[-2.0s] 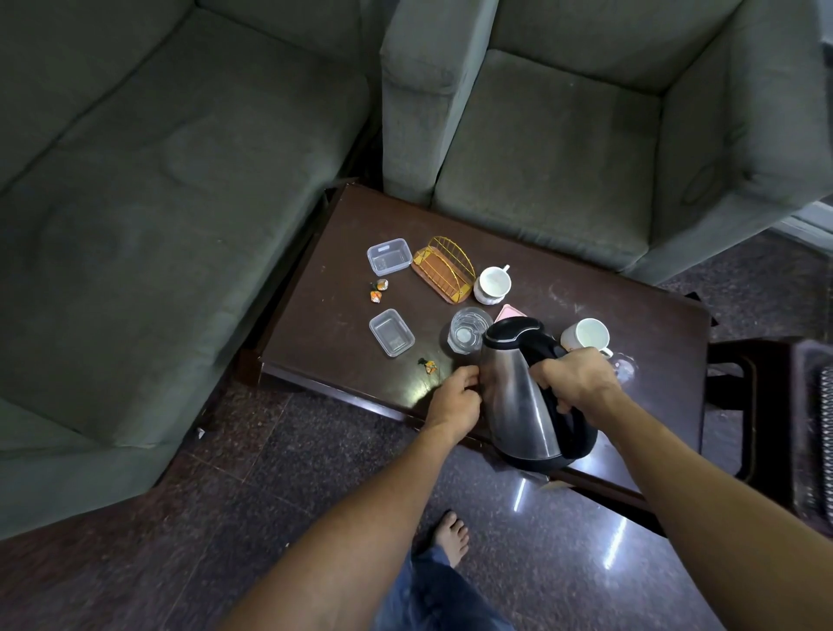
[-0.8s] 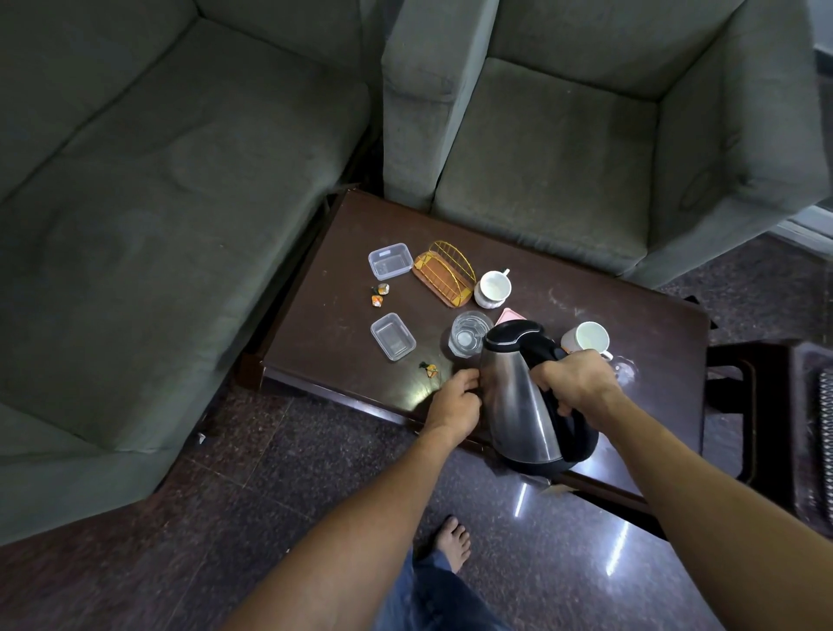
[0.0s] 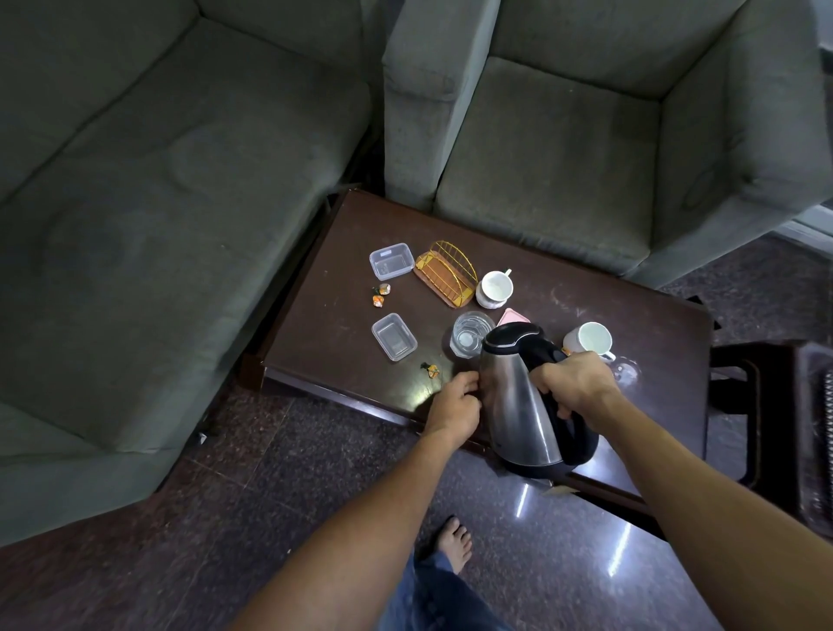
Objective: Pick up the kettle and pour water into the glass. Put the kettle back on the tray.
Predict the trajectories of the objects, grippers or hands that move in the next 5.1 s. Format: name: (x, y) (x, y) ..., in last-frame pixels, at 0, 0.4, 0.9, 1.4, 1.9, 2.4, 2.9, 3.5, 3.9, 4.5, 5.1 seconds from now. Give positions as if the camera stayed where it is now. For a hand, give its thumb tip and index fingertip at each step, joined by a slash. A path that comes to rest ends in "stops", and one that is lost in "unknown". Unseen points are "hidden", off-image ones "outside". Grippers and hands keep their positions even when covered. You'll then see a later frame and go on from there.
steel electric kettle with black handle: (526, 402) (530, 403) (529, 403) (530, 398) (581, 361) (764, 325) outside outside outside outside outside
left hand: (470, 406)/(482, 380) (473, 409)/(487, 383) (475, 408)/(488, 381) (473, 400)/(492, 379) (547, 313)/(561, 304) (759, 238)/(781, 233) outside outside outside outside outside
right hand: (548, 385)/(553, 392) (551, 386)/(555, 393) (552, 384)/(557, 392) (563, 405)/(573, 408) (669, 406)/(696, 415) outside outside outside outside outside outside

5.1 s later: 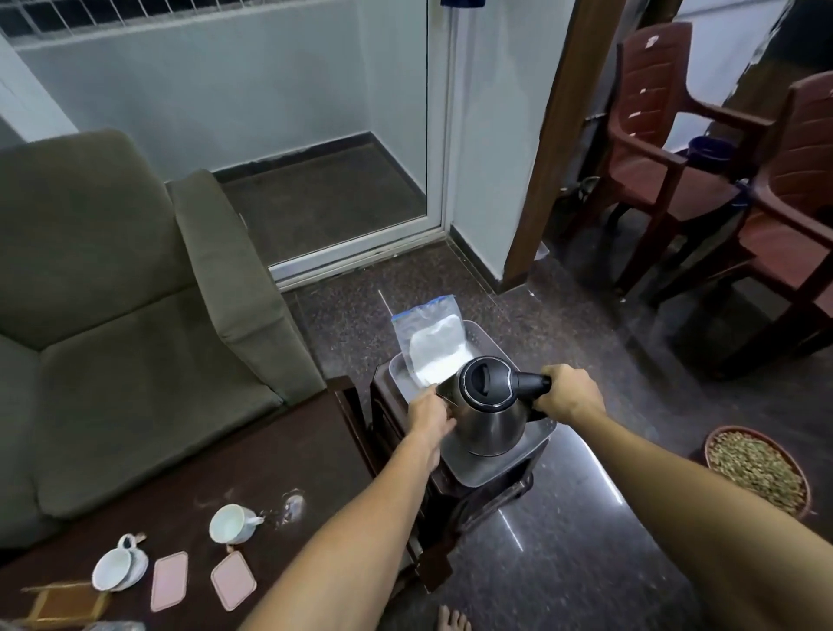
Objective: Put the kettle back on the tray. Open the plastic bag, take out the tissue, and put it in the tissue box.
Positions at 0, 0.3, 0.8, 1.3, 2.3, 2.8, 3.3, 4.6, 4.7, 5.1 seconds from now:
clear zip bag with blue seal: (433, 341) (433, 341) (433, 341) (433, 341) (431, 343) (434, 351) (426, 328) (73, 189) (49, 177) (5, 192)
white tissue: (439, 351) (439, 351) (439, 351) (439, 351) (436, 357) (438, 365) (428, 337) (104, 227) (88, 213) (49, 227)
left hand: (442, 400)/(456, 380) (447, 416)/(462, 393) (447, 414)/(454, 405) (440, 374)/(449, 381) (394, 315)/(397, 307) (395, 316)/(392, 318) (404, 295)/(410, 296) outside outside outside
right hand: (545, 406)/(540, 395) (534, 409)/(536, 397) (543, 407)/(532, 399) (523, 352)/(514, 342) (433, 308)/(424, 302) (416, 315)/(402, 299) (411, 290)/(413, 295) outside outside outside/(26, 36)

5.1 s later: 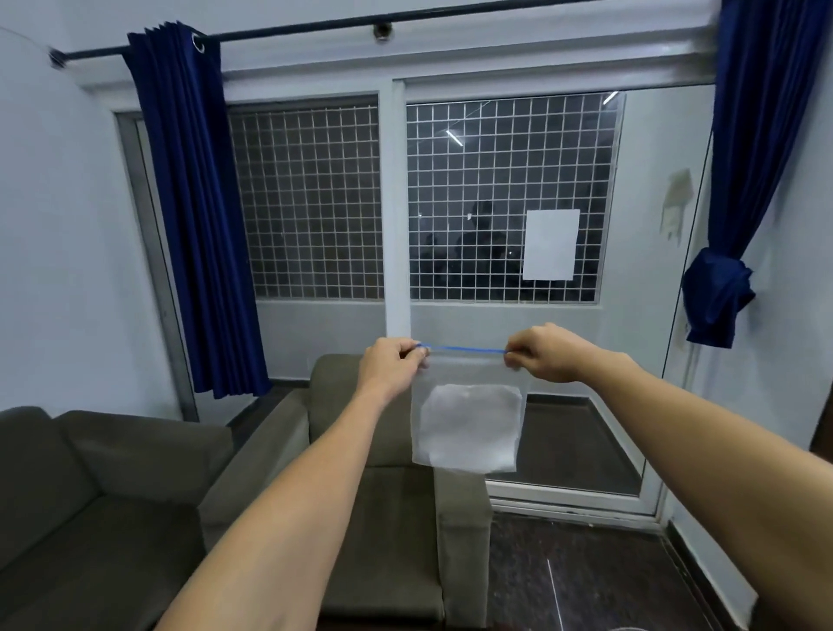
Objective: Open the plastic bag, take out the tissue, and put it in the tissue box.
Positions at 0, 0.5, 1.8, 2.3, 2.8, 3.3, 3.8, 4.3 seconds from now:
clear zip bag with blue seal: (469, 410) (449, 427) (250, 485) (205, 499) (234, 479) (281, 468) (286, 460) (261, 477)
white tissue: (471, 427) (458, 434) (275, 504) (231, 514) (262, 491) (299, 486) (308, 474) (290, 489)
left hand: (422, 349)/(429, 359) (429, 379)/(432, 380) (261, 417)/(271, 438) (223, 448)/(228, 454) (254, 432)/(258, 445) (287, 426)/(289, 438) (297, 422)/(296, 431) (282, 441)/(280, 455)
right hand: (515, 355)/(513, 369) (462, 354)/(458, 362) (276, 425)/(274, 439) (279, 447)/(272, 458) (286, 429)/(288, 434) (299, 447)/(307, 442) (325, 442)/(328, 447) (306, 446)/(306, 449)

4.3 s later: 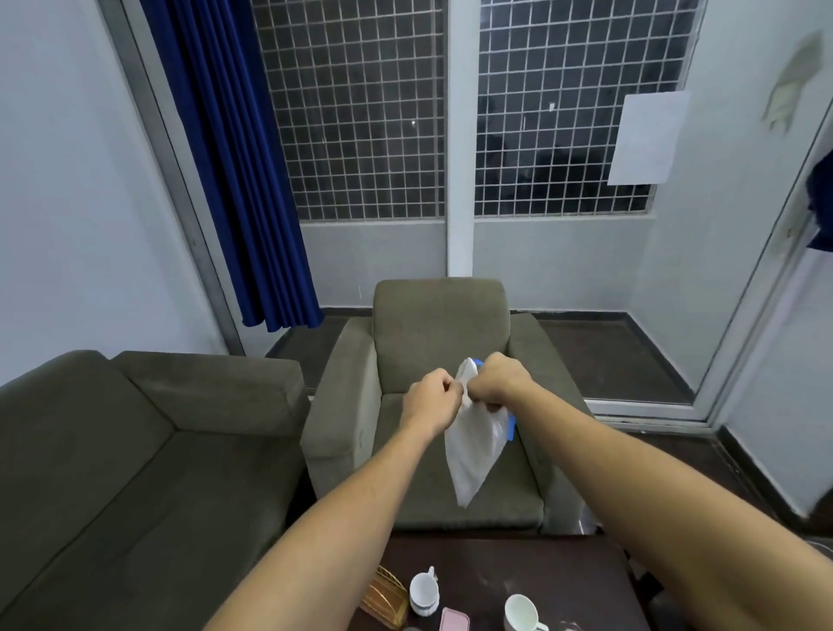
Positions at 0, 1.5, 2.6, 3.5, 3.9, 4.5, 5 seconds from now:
clear zip bag with blue seal: (478, 432) (609, 606) (590, 603) stops
white tissue: (475, 436) (632, 508) (418, 372) (387, 365) (377, 365) (366, 396) (376, 417)
left hand: (455, 385)/(454, 400) (594, 550)/(589, 565) (390, 369)/(396, 366) (333, 366)/(353, 349) (334, 353)/(347, 359) (339, 389)/(347, 381) (343, 412)/(353, 420)
right hand: (484, 388)/(486, 392) (647, 492)/(647, 501) (451, 390)/(445, 390) (441, 351)/(417, 349) (429, 364)/(410, 358) (396, 390)/(394, 373) (399, 420)/(387, 416)

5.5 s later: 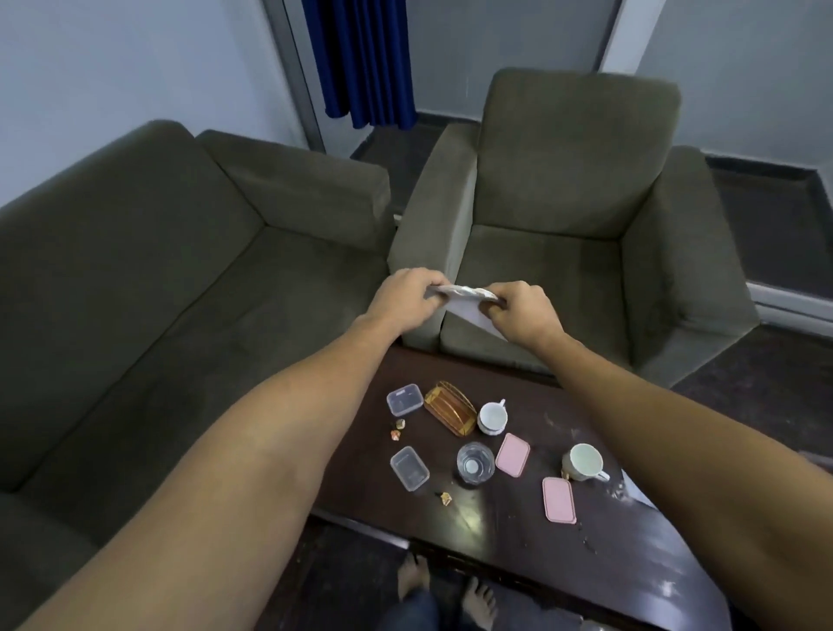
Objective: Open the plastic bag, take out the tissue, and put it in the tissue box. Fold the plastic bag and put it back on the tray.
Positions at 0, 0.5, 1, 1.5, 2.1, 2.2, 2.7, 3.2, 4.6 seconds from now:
clear zip bag with blue seal: (635, 490) (635, 490) (635, 490) (635, 490) (635, 490) (635, 490) (635, 490) (635, 490) (764, 406)
white tissue: (466, 301) (451, 372) (449, 394) (447, 403) stops
left hand: (444, 300)/(451, 292) (435, 363)/(440, 359) (436, 379)/(442, 379) (433, 386)/(439, 389) (431, 372)/(440, 364) (441, 364)/(448, 357) (591, 353)/(601, 355) (684, 437)/(689, 439) (721, 384)/(692, 336)
right hand: (495, 311)/(488, 319) (472, 382)/(473, 387) (470, 404)/(469, 405) (466, 414)/(468, 414) (482, 404)/(480, 405) (490, 394)/(486, 394) (608, 360)/(609, 358) (718, 464)/(716, 461) (807, 385)/(810, 387)

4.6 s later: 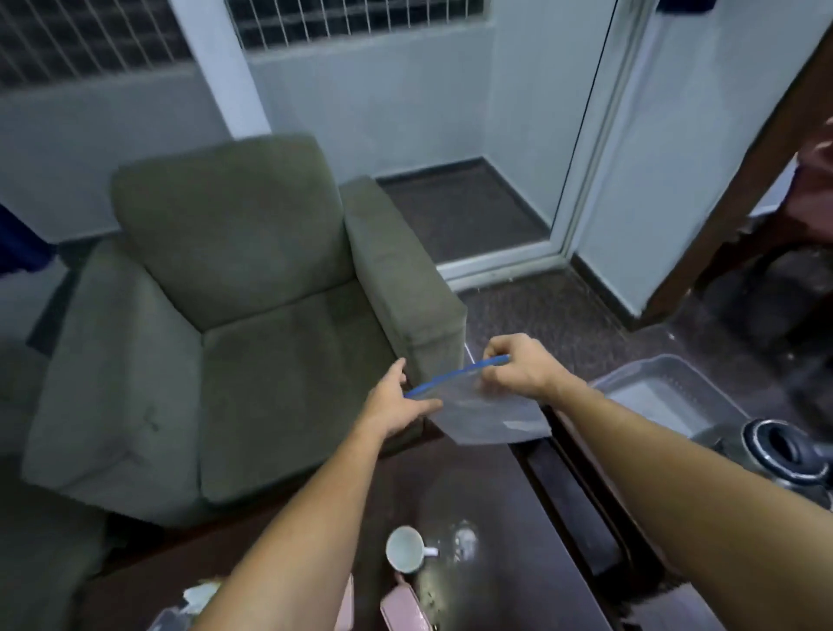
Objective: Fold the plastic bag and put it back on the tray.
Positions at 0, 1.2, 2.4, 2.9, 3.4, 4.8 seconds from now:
clear zip bag with blue seal: (484, 406) (109, 113) (172, 88) (526, 220) (672, 325) (637, 380)
left hand: (441, 408)/(405, 366) outside (45, 41)/outside (437, 197)/(451, 184) (618, 321)/(615, 322) (612, 394)/(588, 360)
right hand: (489, 377)/(492, 377) (186, 18)/(166, 13) (301, 15)/outside (606, 159)/(579, 161) (716, 285)/(688, 286) (665, 371)/(652, 344)

